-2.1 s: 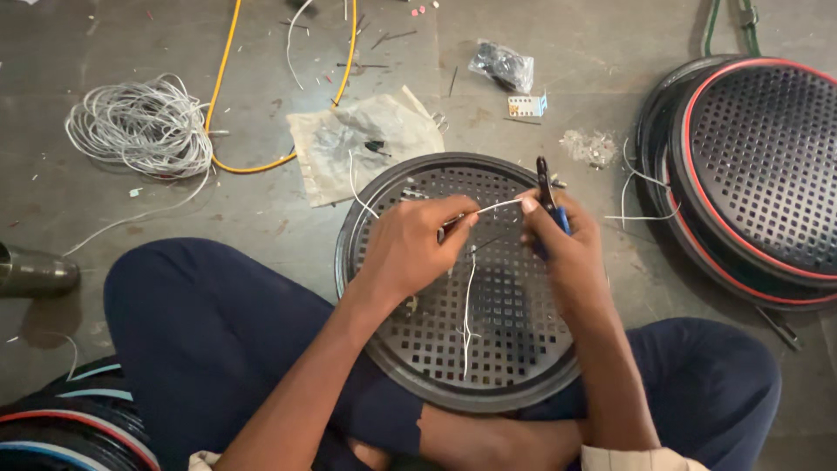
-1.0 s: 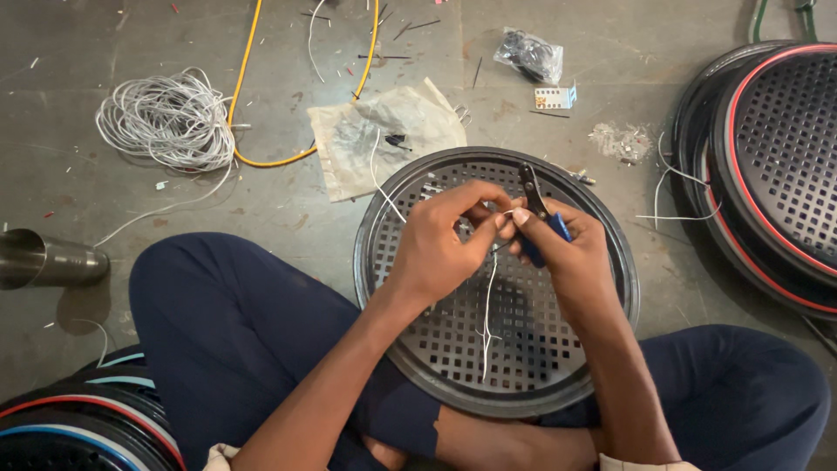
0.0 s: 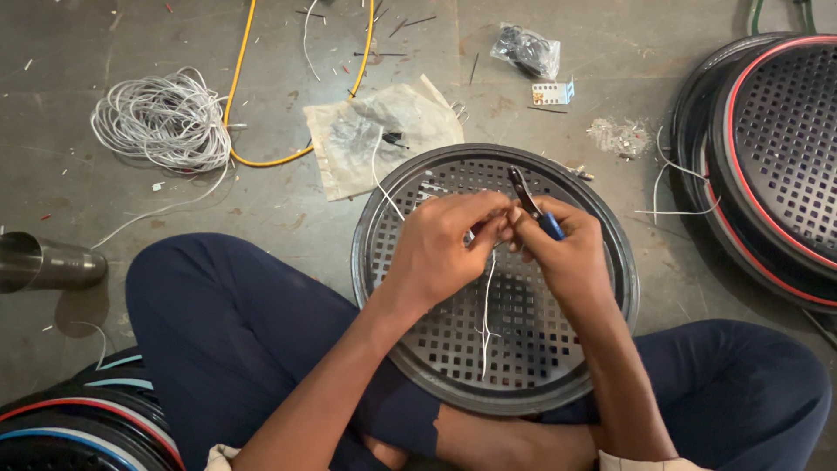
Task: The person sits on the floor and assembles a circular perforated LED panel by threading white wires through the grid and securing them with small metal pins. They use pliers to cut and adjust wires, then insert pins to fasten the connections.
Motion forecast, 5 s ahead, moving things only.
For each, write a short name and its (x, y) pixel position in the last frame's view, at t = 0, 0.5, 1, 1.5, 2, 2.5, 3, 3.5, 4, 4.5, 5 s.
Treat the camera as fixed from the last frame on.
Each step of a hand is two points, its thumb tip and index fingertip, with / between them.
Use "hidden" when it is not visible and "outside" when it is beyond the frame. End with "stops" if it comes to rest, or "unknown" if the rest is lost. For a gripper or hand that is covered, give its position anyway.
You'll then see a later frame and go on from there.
blue-handled pliers: (539, 213) (530, 214) (534, 209) (543, 195) (535, 207) (545, 196) (543, 195) (521, 217) (513, 212) (524, 215) (671, 186)
long white wire piece: (400, 216) (409, 217) (406, 210) (421, 205) (429, 204) (438, 178) (456, 164) (468, 156) stops
left hand: (503, 218)/(507, 203) (495, 213)/(490, 205) (497, 208)/(497, 199) (483, 218)/(493, 201) (489, 213)/(487, 204) (479, 201)/(479, 200) (496, 198)/(491, 200) (477, 177)/(477, 171) (482, 177)/(478, 180) (499, 189)/(482, 183) (482, 175)/(466, 183)
right hand: (514, 213)/(503, 221) (508, 214)/(501, 222) (511, 206)/(503, 209) (520, 197)/(513, 198) (506, 205)/(501, 210) (523, 191)/(519, 199) (522, 192)/(514, 201) (501, 221)/(511, 215) (497, 224)/(506, 205) (506, 221)/(517, 226) (646, 172)/(630, 180)

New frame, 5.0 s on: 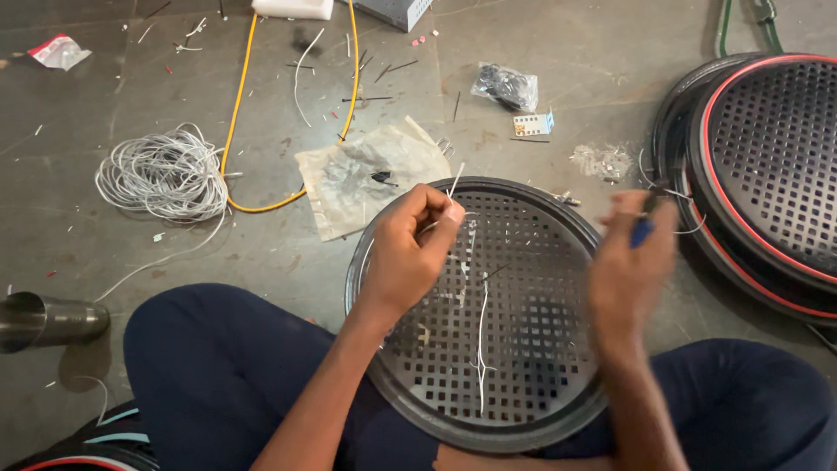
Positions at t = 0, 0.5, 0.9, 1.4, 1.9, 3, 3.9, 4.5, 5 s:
blue-handled pliers: (646, 220) (535, 248) (513, 256) (513, 256) (574, 237) (662, 279) stops
long white wire piece: (451, 192) (452, 199) (448, 201) (449, 199) (451, 205) (362, 291) (366, 323) (369, 332) (372, 336)
short white wire lead with split ends: (480, 345) (480, 345) (480, 345) (480, 345) (480, 345) (480, 345) (480, 345) (480, 345) (488, 323)
left hand: (464, 213)/(450, 221) (473, 220)/(471, 211) (475, 225)/(472, 216) (485, 242)/(464, 230) (463, 217)/(443, 221) (472, 270)/(480, 243) (471, 303)/(473, 300) (469, 324)/(459, 301) (471, 320)/(471, 322)
right hand: (623, 204)/(610, 211) (537, 257)/(524, 207) (507, 257)/(501, 215) (496, 258)/(502, 240) (562, 230)/(564, 231) (505, 268)/(497, 246) (509, 296)/(515, 288) (507, 344)/(510, 326) (490, 346)/(496, 336)

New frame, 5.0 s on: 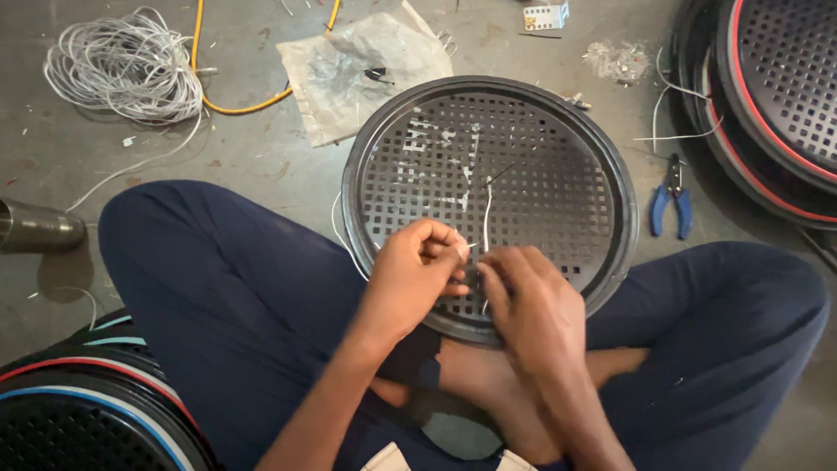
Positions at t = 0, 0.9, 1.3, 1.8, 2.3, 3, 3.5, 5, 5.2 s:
short white wire lead with split ends: (487, 243) (473, 227) (469, 234) (462, 228) stops
left hand: (464, 247)/(464, 249) (483, 252)/(487, 254) (476, 258)/(475, 259) (477, 264)/(473, 264) (476, 262)/(479, 266) (480, 267)/(472, 266) (473, 263)/(475, 259) (479, 269)/(477, 268) (479, 268)/(478, 264)
right hand: (485, 272)/(491, 262) (493, 272)/(497, 260) (492, 273)/(498, 265) (493, 272)/(493, 256) (494, 276)/(493, 259) (495, 271)/(499, 262) (501, 259)/(499, 279) (517, 278)/(504, 254) (503, 285)/(493, 259)

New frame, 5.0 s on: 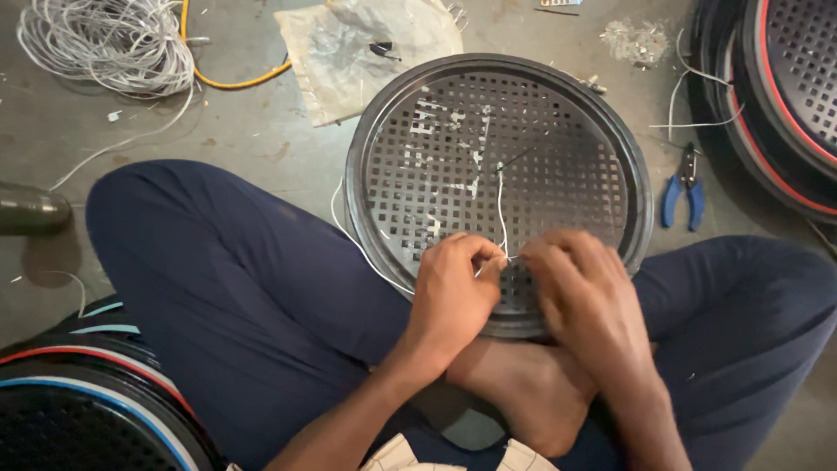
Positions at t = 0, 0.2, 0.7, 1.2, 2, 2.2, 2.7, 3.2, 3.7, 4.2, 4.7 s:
right hand: (543, 275)/(531, 250) (526, 281)/(518, 254) (519, 253)/(516, 273) (524, 285)/(519, 261) (522, 276)/(523, 260) (532, 258)/(541, 263) (519, 274)/(520, 258) (521, 274)/(525, 257) (530, 266)/(535, 257) (529, 259)/(539, 258) (528, 247)/(532, 253)

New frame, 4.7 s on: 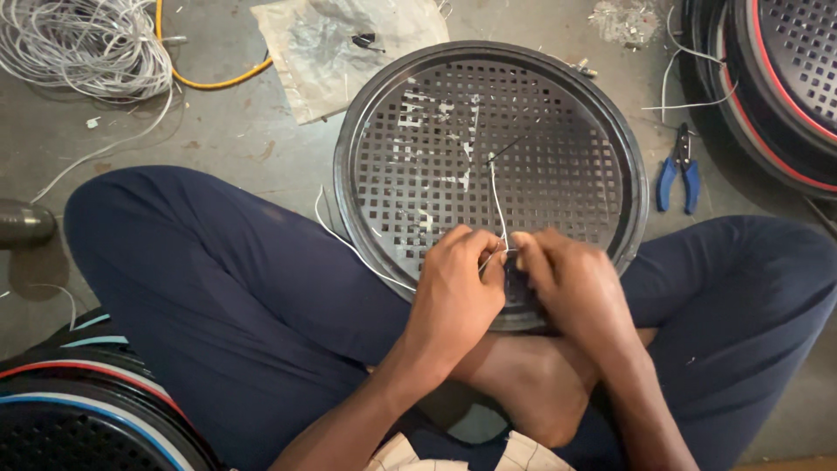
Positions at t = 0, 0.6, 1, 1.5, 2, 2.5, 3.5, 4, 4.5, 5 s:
left hand: (501, 255)/(498, 248) (496, 253)/(499, 252) (498, 261)/(491, 255) (498, 269)/(498, 261) (483, 253)/(490, 248) (493, 255)/(486, 242) (504, 259)/(491, 260) (498, 258)/(491, 253) (504, 258)/(504, 265) (498, 262)/(500, 262)
right hand: (521, 240)/(525, 246) (515, 249)/(502, 255) (512, 261)/(498, 263) (501, 255)/(486, 263) (512, 258)/(500, 264) (507, 254)/(507, 269) (513, 255)/(505, 260) (514, 266)/(515, 242) (524, 283)/(522, 264) (521, 295)/(517, 275)

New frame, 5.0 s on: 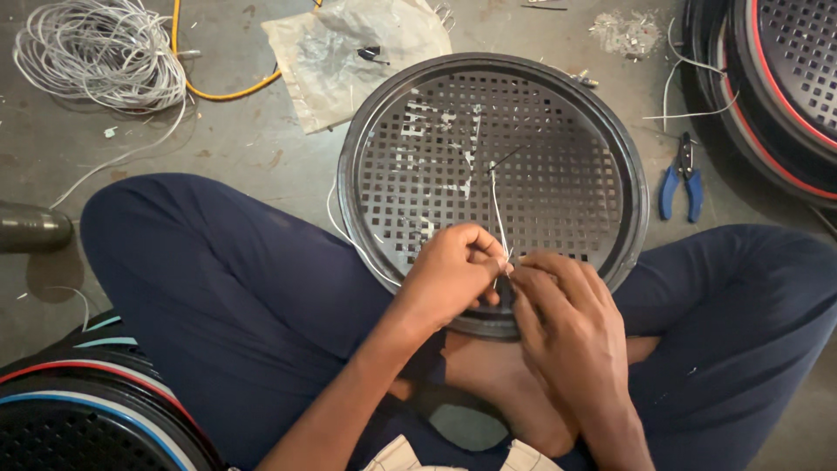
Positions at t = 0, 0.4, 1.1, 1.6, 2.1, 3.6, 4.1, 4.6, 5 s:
right hand: (520, 293)/(516, 274) (513, 295)/(512, 279) (515, 292)/(506, 262) (515, 262)/(509, 244) (518, 257)/(516, 247) (513, 262)/(521, 264) (528, 264)/(530, 241) (520, 275)/(513, 254) (513, 274)/(513, 259)

